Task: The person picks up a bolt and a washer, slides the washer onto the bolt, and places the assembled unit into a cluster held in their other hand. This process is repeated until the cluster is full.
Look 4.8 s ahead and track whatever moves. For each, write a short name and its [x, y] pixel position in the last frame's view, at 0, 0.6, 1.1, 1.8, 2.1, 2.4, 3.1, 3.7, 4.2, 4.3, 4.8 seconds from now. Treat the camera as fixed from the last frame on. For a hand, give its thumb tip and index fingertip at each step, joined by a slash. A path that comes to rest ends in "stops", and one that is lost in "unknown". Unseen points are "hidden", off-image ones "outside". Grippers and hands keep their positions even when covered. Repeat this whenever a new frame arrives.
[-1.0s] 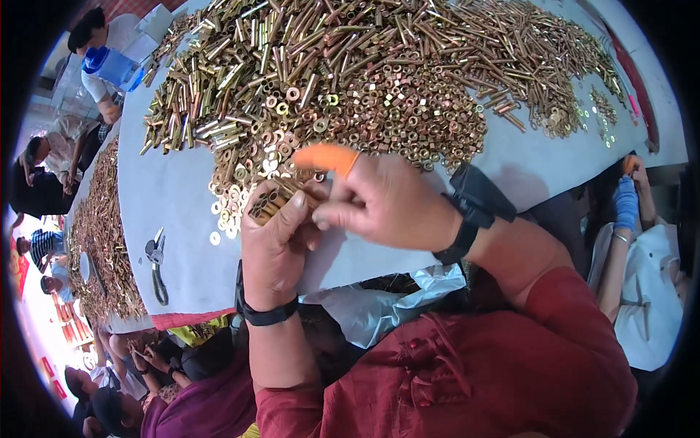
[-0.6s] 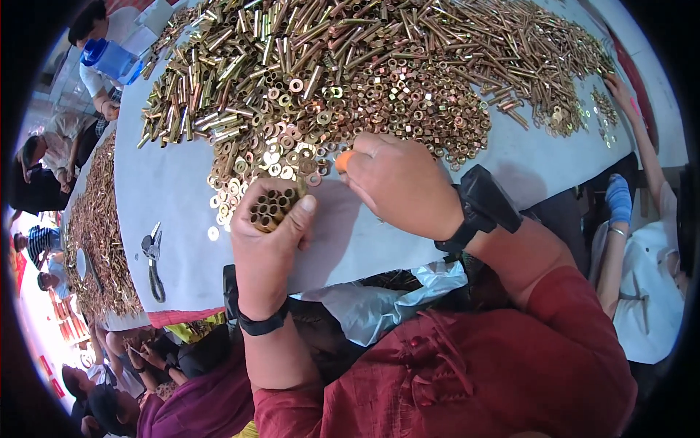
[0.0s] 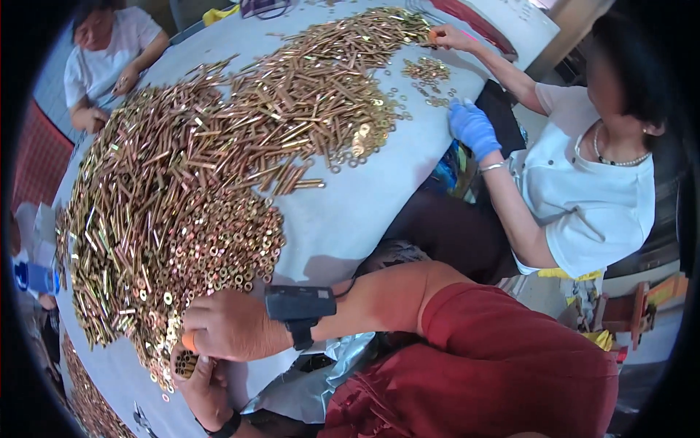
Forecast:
bundle of brass sleeve bolts: [186, 362] [186, 359] [190, 365] [181, 360] [184, 361] [188, 356] [189, 367] [189, 371] [194, 364] [197, 365] [207, 362]
left hand: [204, 351]/[198, 345] [204, 346]/[193, 338] [203, 350]/[193, 348] [194, 344]/[188, 342] [199, 345]/[192, 344] [203, 346]/[195, 344] [208, 354]/[195, 353] [208, 358]/[198, 360] [216, 353]/[202, 353] [218, 353]/[205, 352] [225, 351]/[213, 349]
right hand: [204, 350]/[203, 337] [205, 347]/[205, 336] [210, 346]/[199, 339] [219, 319]/[213, 316] [222, 315]/[219, 311] [221, 309]/[219, 303] [207, 347]/[198, 334] [211, 358]/[205, 348] [209, 352]/[203, 341] [210, 354]/[201, 340] [215, 352]/[216, 331]

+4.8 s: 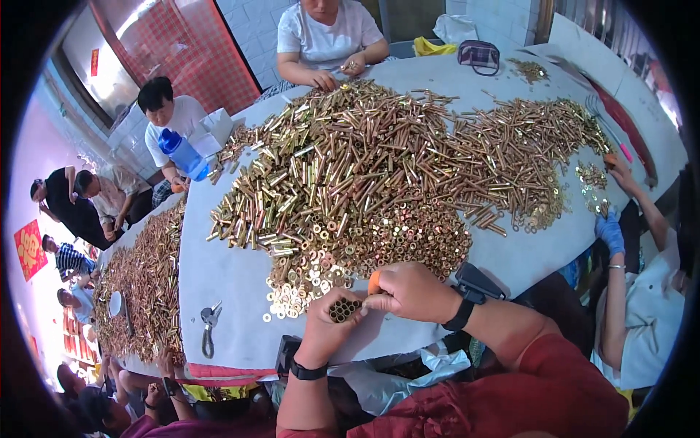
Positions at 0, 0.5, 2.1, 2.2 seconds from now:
bundle of brass sleeve bolts: [342, 310] [339, 297] [322, 301] [323, 301]
small brass nut: hidden [366, 285] [348, 287] [349, 286]
left hand: [365, 311]/[357, 304] [365, 298]/[356, 293] [349, 298]/[340, 294] [350, 298]/[340, 294]
right hand: [367, 304]/[376, 291] [366, 292]/[370, 279] [357, 277]/[348, 278] [358, 278]/[349, 278]

